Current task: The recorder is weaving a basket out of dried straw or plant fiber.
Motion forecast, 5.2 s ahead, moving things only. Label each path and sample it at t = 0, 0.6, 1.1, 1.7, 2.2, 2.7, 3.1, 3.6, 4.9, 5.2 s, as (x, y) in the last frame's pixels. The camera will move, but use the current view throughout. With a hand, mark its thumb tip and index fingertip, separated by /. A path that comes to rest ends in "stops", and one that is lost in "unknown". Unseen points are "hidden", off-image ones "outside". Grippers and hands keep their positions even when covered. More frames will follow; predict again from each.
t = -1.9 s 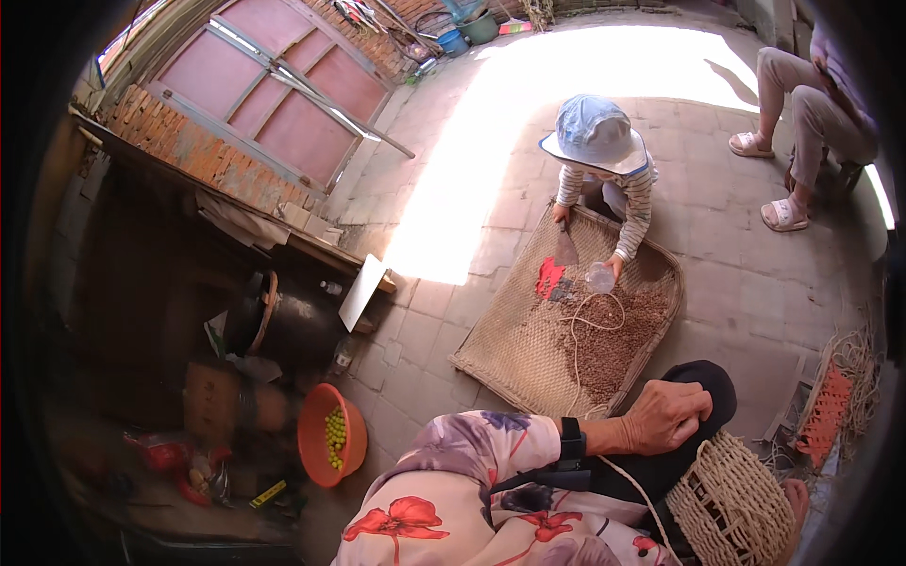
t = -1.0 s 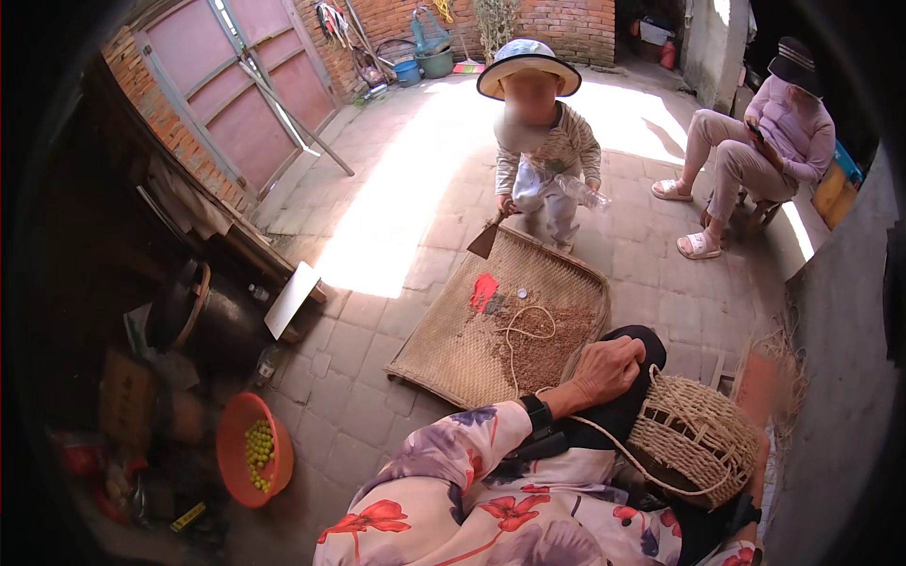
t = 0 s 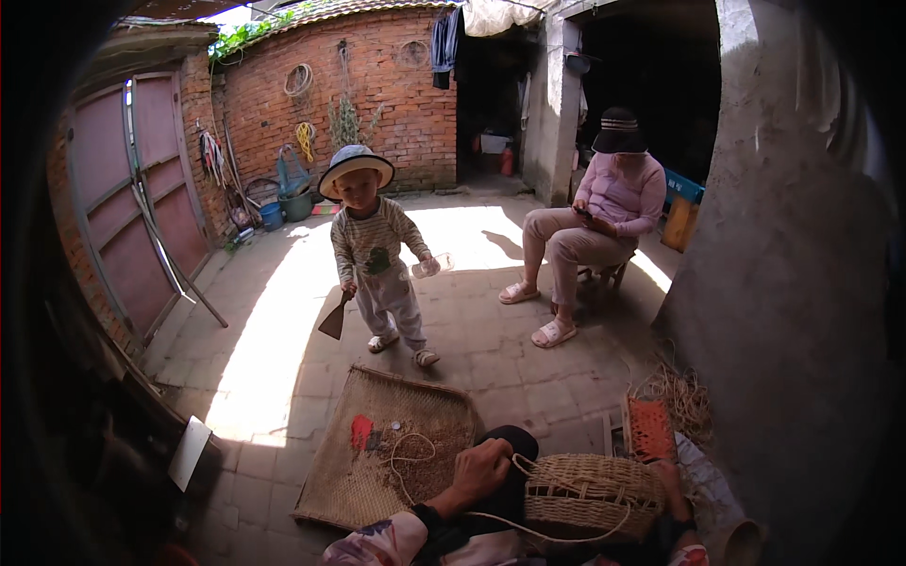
long twisted straw cord: (531, 532) (568, 551) (580, 540) (594, 546) (573, 539) (565, 542) (562, 539) (553, 539) (458, 525) (450, 525)
left hand: (506, 456)/(508, 453) (549, 516)/(572, 481) (574, 509)/(593, 476) (586, 507)/(613, 481) (559, 477)/(568, 459) (531, 495)/(523, 492) (564, 497)/(564, 487) (568, 497)/(578, 492) stops
right hand: (649, 467)/(647, 466) (654, 461)/(650, 465) (661, 464)/(662, 467) (661, 460)/(665, 465) (678, 460)/(672, 462) (661, 444)/(654, 439) (581, 501)/(572, 493) (597, 499)/(595, 496) (583, 496)/(585, 479) (584, 488)/(587, 471)

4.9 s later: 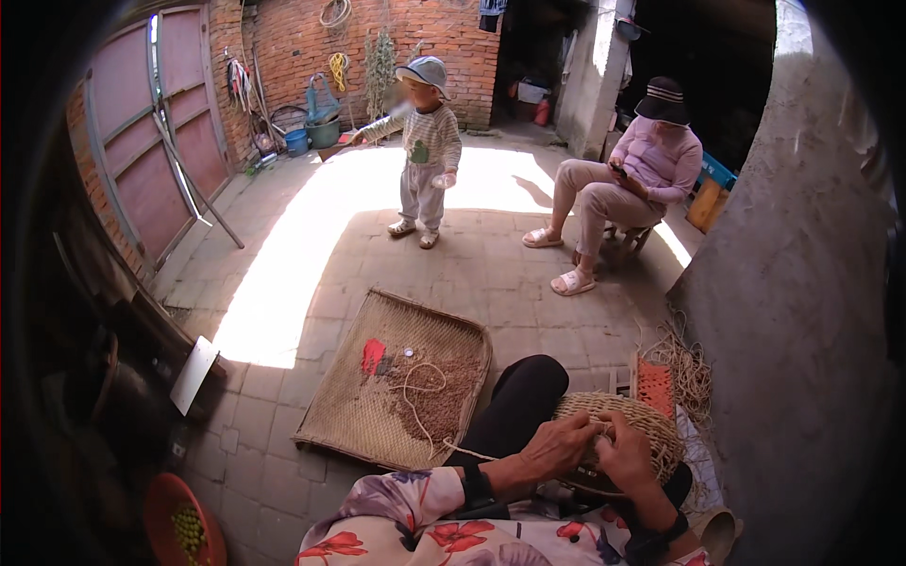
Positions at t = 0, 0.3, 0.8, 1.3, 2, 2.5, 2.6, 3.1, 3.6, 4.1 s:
woven straw basket: (623, 441) (618, 442) (615, 440) (610, 437) (598, 439) (612, 443) (611, 442) (599, 432) (541, 378) (490, 369)
long twisted straw cord: (474, 454) (466, 453) (581, 485) (574, 475) (547, 476) (516, 388) (515, 388) (482, 404) (441, 426) (421, 420)
left hand: (588, 441)/(594, 432) (587, 438)/(591, 430) (588, 433)/(585, 418) (560, 390)/(564, 389) (519, 390)/(518, 384) (577, 440)/(574, 433) (575, 438)/(573, 432) (571, 431)/(567, 427) (557, 385)/(552, 382) (556, 361)/(552, 353)
right hand: (600, 438)/(605, 421) (605, 428)/(608, 413) (628, 439)/(637, 414) (678, 431)/(675, 430) (675, 442)/(671, 442) (678, 443)/(674, 445) (677, 443)/(674, 446) (664, 415)/(655, 415) (516, 380)/(511, 380) (412, 390)/(411, 387)

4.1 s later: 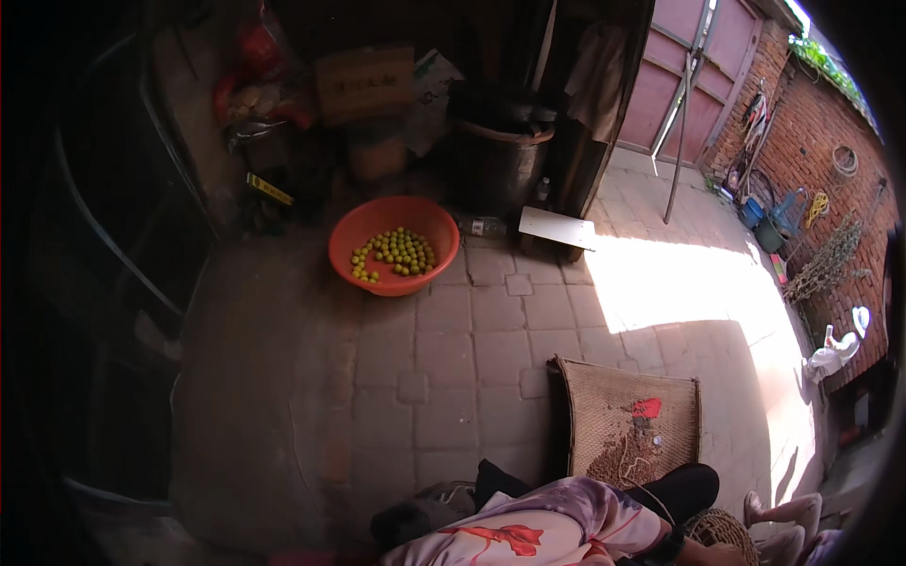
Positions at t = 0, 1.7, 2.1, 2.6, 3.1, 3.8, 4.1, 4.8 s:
woven straw basket: (719, 541) (718, 537) outside outside outside outside outside outside
long twisted straw cord: (654, 498) (655, 501) (655, 516) (678, 560) (657, 558) outside outside outside
right hand: (704, 496)/(697, 490) (710, 495)/(703, 488) (720, 553)/(714, 542) outside outside outside outside outside

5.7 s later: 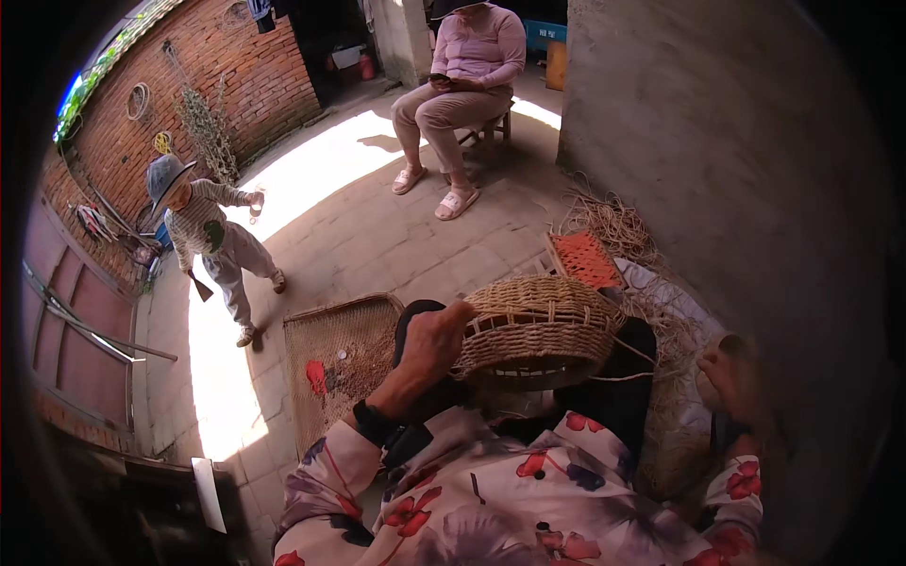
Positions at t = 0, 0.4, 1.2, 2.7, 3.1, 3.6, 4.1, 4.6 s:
woven straw basket: (535, 333) (549, 331) (545, 334) (546, 330) (546, 330) (553, 329) (547, 331) (554, 328)
long twisted straw cord: (623, 378) (431, 368) (415, 335) (403, 340) (429, 361) (422, 350) stops
left hand: (464, 320)/(467, 315) (424, 306)/(421, 293) (520, 311)/(510, 305) (330, 347)/(325, 350) (397, 370)/(392, 360) (506, 332)/(504, 321) (504, 326)/(499, 326) (525, 317)/(519, 319)
right hand: (701, 366)/(707, 358) (661, 340)/(665, 333) (728, 318)/(733, 316) (654, 345)/(656, 342) (644, 335)/(644, 331) (640, 341)/(641, 326) (630, 341)/(634, 339) (707, 322)/(707, 324)

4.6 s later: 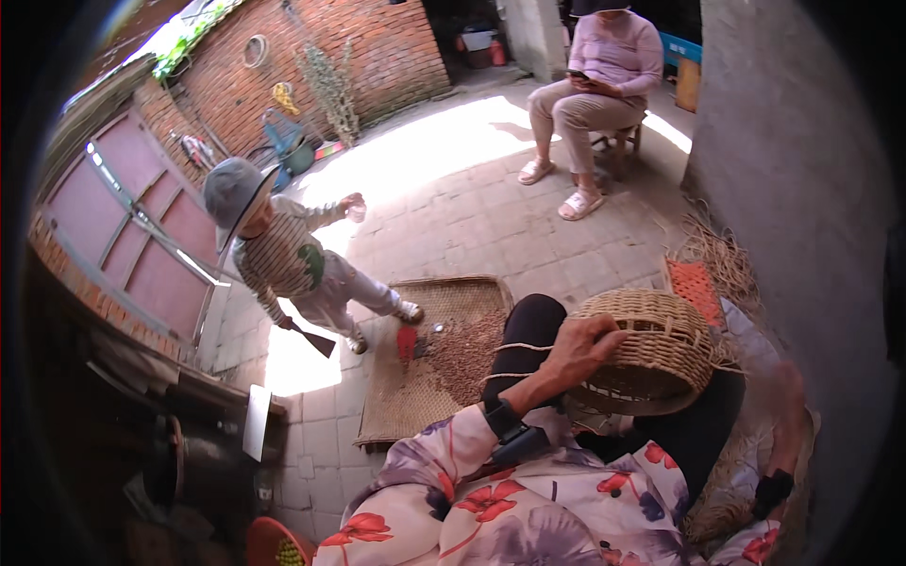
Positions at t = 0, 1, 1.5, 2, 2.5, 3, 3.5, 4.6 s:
long twisted straw cord: (517, 348) (527, 345) (521, 350) (531, 348) (521, 347) (563, 371) (557, 363) (553, 346)
left hand: (620, 336)/(612, 336) (509, 333)/(509, 323) (600, 334)/(597, 324) (623, 343)/(622, 338) (605, 329)/(601, 328) (602, 329)/(594, 331) (587, 313)/(581, 317) (544, 357)/(548, 344)
right hand: (776, 371)/(776, 374) (717, 359)/(717, 354) (708, 353)/(706, 345) (691, 347)/(685, 337) (717, 366)/(712, 357) (713, 370)/(710, 361) (697, 335)/(686, 319) (680, 358)/(692, 321)

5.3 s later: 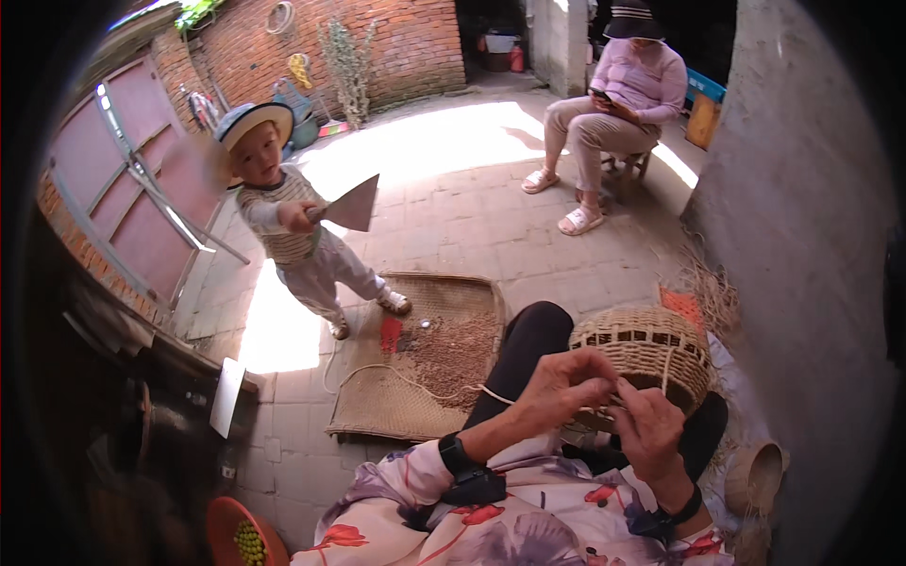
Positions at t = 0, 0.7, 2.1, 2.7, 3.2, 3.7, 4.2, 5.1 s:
woven straw basket: (640, 365) (633, 365) (629, 379) (628, 379) (627, 377) (627, 377) (627, 374) (638, 378)
long twisted straw cord: (488, 392) (604, 401) (606, 413) (589, 411) (578, 416) (589, 415) (596, 410) (474, 414)
left hand: (604, 386)/(610, 377) (622, 341)/(623, 334) (634, 369)/(630, 364) (619, 349)/(613, 343) (520, 317)/(520, 310) (618, 331)/(621, 314) (621, 371)/(625, 365) (625, 382)/(626, 372)
right hand: (615, 407)/(620, 383) (683, 346)/(685, 342) (655, 368)/(657, 359) (698, 378)/(709, 348) (728, 340)/(727, 333) (651, 357)/(653, 342) (638, 374)/(643, 370) (640, 382)/(632, 380)

